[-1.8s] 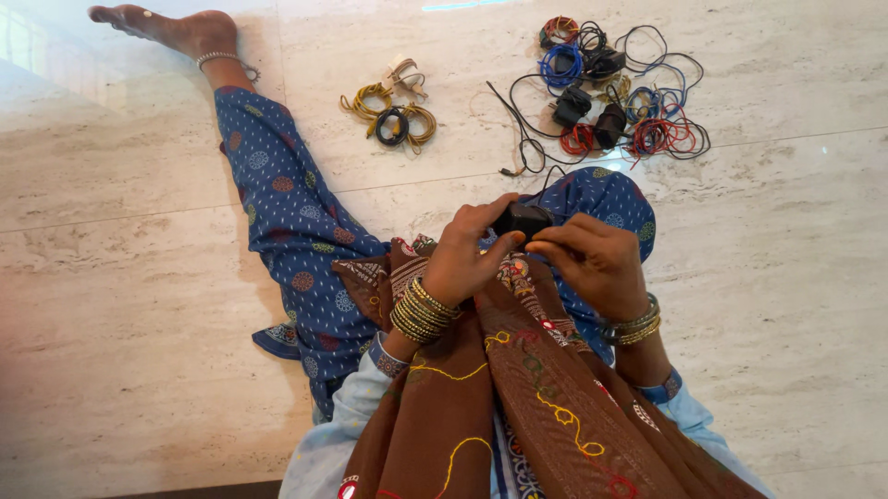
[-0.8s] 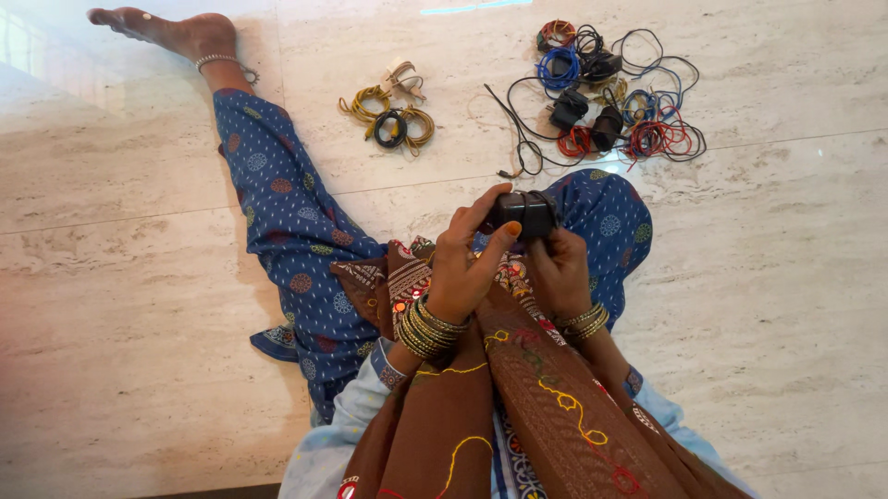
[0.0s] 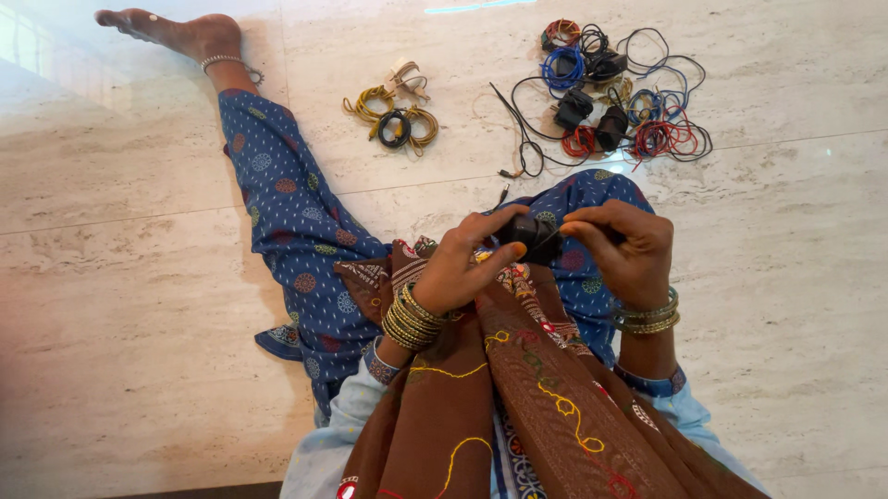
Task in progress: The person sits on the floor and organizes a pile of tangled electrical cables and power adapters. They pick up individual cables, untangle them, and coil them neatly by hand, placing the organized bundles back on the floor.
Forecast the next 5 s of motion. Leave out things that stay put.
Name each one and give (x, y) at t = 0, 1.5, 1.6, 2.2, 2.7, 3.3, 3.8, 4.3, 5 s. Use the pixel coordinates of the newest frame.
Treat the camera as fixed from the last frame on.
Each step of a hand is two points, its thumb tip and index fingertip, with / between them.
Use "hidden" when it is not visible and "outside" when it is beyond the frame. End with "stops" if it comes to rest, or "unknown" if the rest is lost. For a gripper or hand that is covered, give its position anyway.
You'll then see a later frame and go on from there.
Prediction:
black power adapter with cord: (531, 238) (550, 269) (556, 279) (531, 223) (506, 208) (537, 247) (509, 202) (528, 237) (529, 230)
left hand: (521, 253)/(523, 207) (528, 270)/(545, 236) (532, 275)/(552, 242) (513, 232)/(520, 194) (501, 220)/(491, 177) (515, 252)/(534, 218) (503, 225)/(497, 177) (521, 255)/(536, 209) (529, 243)/(526, 203)
right hand: (569, 225)/(573, 220) (554, 250)/(562, 243) (556, 246)/(561, 240) (538, 235)/(527, 240) (537, 253)/(535, 245) (555, 223)/(541, 223) (508, 268)/(496, 251) (563, 235)/(579, 211) (555, 235)/(576, 195)

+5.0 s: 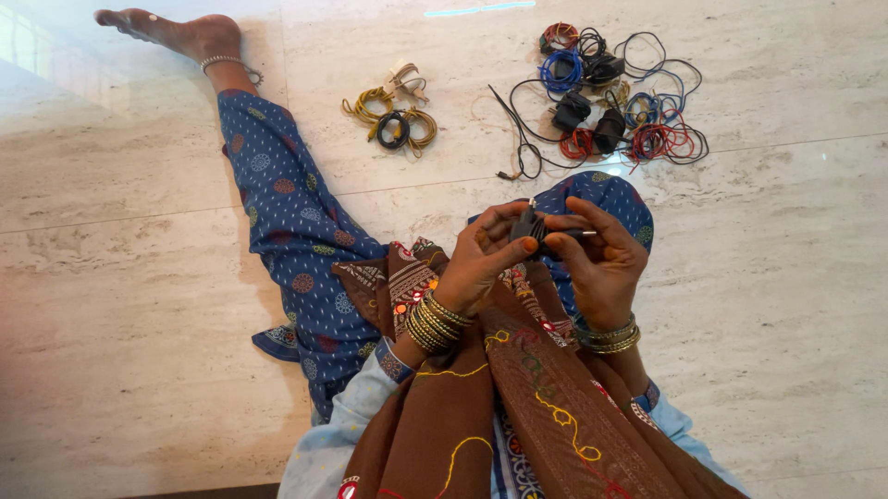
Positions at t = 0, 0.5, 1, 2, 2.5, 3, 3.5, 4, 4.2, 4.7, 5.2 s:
black power adapter with cord: (529, 230) (524, 230) (523, 244) (540, 275) (538, 279) (534, 287) (532, 277) stops
left hand: (529, 243)/(526, 203) (533, 256)/(531, 203) (537, 253)/(521, 237) (526, 266)/(525, 264) (531, 261)/(527, 259) (532, 280)/(526, 277) (530, 275)/(530, 268) (530, 279)/(526, 255) (531, 276)/(528, 255) (531, 278)/(530, 257) (530, 286)/(534, 264)
right hand: (554, 235)/(576, 196) (553, 239)/(560, 214) (550, 240)/(552, 222) (548, 260)/(547, 248) (548, 270)/(544, 262) (544, 280)/(543, 271) (540, 278)/(542, 267) (542, 265)/(542, 260) (551, 272)/(546, 259) (544, 273)/(534, 253) (548, 278)/(539, 266)

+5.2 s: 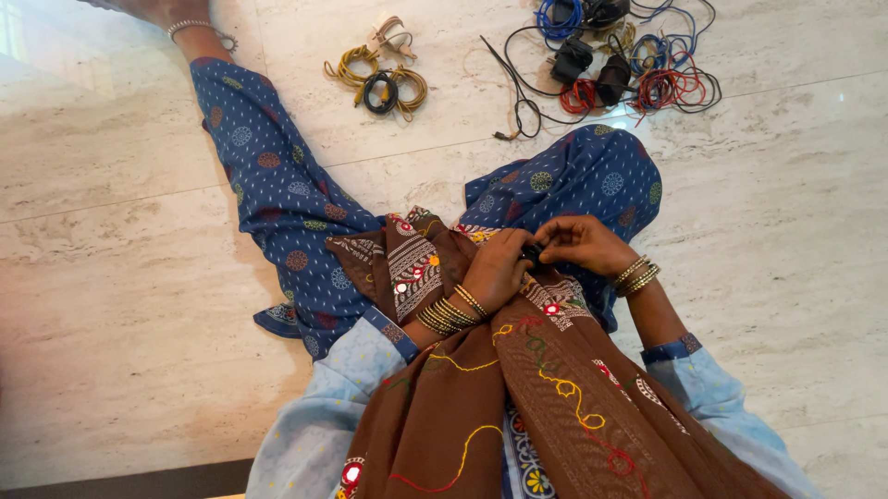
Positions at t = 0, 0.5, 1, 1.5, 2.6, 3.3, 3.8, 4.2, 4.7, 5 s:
black power adapter with cord: (531, 252) (517, 243) (511, 229) (494, 199) (395, 60) stops
black power adapter with cord: (572, 61) (572, 61) (572, 61) (572, 61) (572, 61) (583, 66) (569, 83) (478, 167) (442, 194) (435, 197)
left hand: (528, 264)/(531, 242) (507, 255)/(519, 227) (508, 242)/(503, 217) (472, 193)/(479, 192) (440, 160)/(441, 160) (542, 139)/(526, 132) (526, 130)/(519, 130) (474, 168)/(470, 155) (447, 198)/(441, 185) (447, 197)/(430, 185)
right hand: (548, 255)/(538, 243) (523, 246)/(529, 239) (522, 238)/(526, 219) (488, 227)/(497, 174) (446, 142)/(447, 133) (552, 86)/(585, 52) (549, 98)/(573, 65) (479, 186)/(490, 147) (462, 201)/(460, 171) (463, 197)/(462, 181)

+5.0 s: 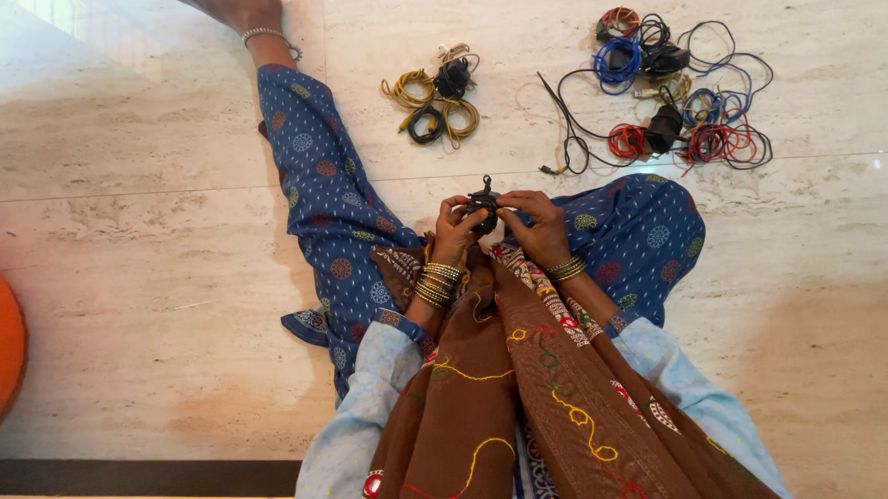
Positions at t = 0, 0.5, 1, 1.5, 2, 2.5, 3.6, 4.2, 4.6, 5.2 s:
black power adapter with cord: (481, 212) (483, 212) (487, 214) (482, 208) (488, 209) (459, 195) (459, 203) (447, 197) (439, 186) (461, 199)
left hand: (482, 213)/(467, 200) (489, 215)/(471, 195) (481, 211)/(476, 189) (470, 197)/(479, 185) (476, 198)/(485, 194) (430, 183)/(462, 189) (446, 184)/(455, 185) (431, 181)/(438, 182) (415, 180)/(429, 184) (440, 180)/(453, 188)
right hand: (500, 214)/(501, 199) (506, 215)/(515, 198) (506, 211)/(507, 197) (501, 218)/(501, 195) (508, 214)/(503, 199) (522, 193)/(518, 187) (546, 177)/(561, 143) (505, 202)/(499, 201) (562, 167)/(554, 167) (612, 151)/(600, 156)

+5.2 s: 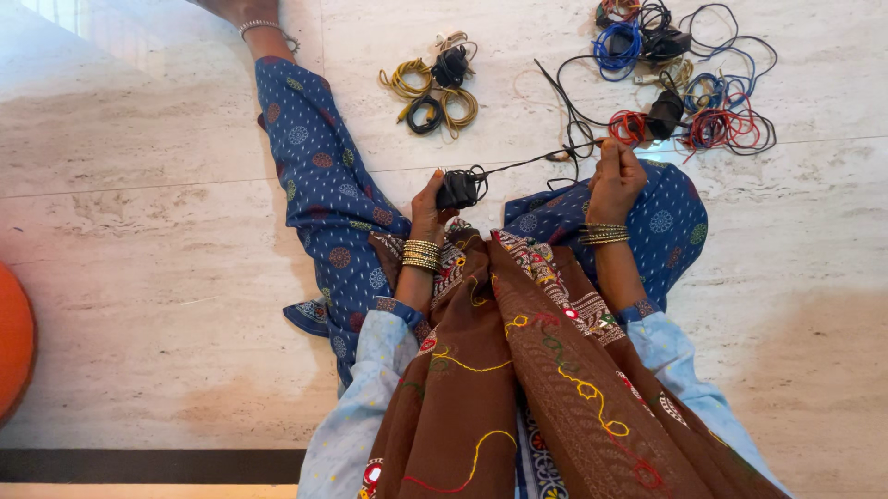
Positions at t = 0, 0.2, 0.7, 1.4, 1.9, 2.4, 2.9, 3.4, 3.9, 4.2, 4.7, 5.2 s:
black power adapter with cord: (458, 190) (438, 183) (444, 182) (438, 186) (412, 181) (410, 183) (423, 183) (427, 182) (427, 181) (434, 181) (466, 198) (498, 172)
left hand: (438, 172)/(451, 180) (419, 171)/(430, 176) (424, 171)/(428, 173) (418, 170)/(431, 170) (388, 170)/(401, 173) (384, 170)/(399, 174) (399, 170)/(414, 171) (400, 171)/(420, 169) (405, 168)/(417, 172) (416, 169)/(426, 169) (466, 196)/(464, 180) (507, 243)/(480, 198)
right hand: (611, 140)/(599, 145) (658, 130)/(641, 136) (698, 124)/(738, 110) (502, 223)/(495, 180) (623, 168)/(624, 168) (760, 133)/(759, 135) (560, 148)/(575, 110) (465, 182)/(467, 173) (522, 158)/(517, 161) (517, 166)/(516, 155) (475, 221)/(477, 176) (492, 191)/(509, 158)

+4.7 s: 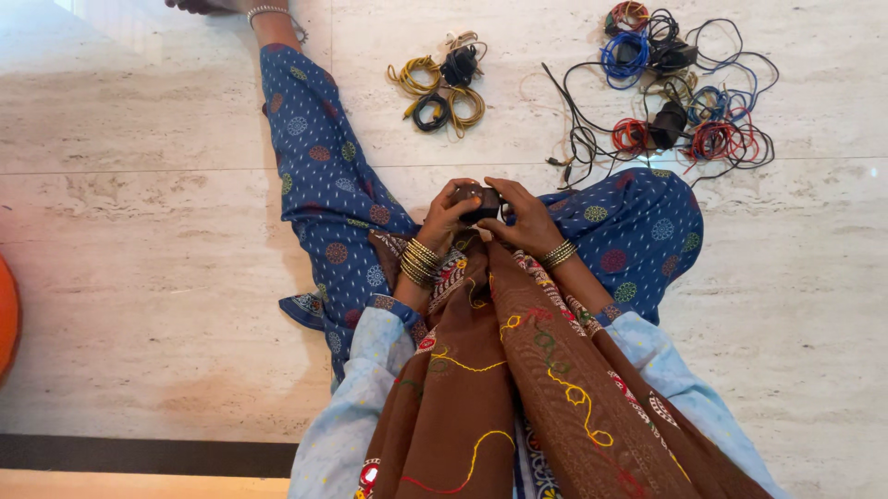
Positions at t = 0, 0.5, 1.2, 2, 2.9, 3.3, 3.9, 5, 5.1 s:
black power adapter with cord: (476, 202) (509, 178) (650, 93) (640, 155) (615, 183) (607, 188) (544, 177) (355, 226) (358, 242)
left hand: (475, 200)/(474, 184) (514, 250)/(489, 203) (474, 293)/(473, 271) (467, 255)/(456, 241) (390, 163)/(376, 151) (386, 177)/(370, 168) (559, 190)/(548, 158) (359, 211)/(357, 206) (379, 229)/(364, 228)
right hand: (484, 226)/(489, 181) (502, 197)/(521, 165) (626, 120)/(664, 90) (626, 178)/(658, 146) (604, 206)/(630, 174) (596, 211)/(622, 179) (554, 209)/(571, 160) (612, 199)/(606, 195) (603, 202)/(598, 201)

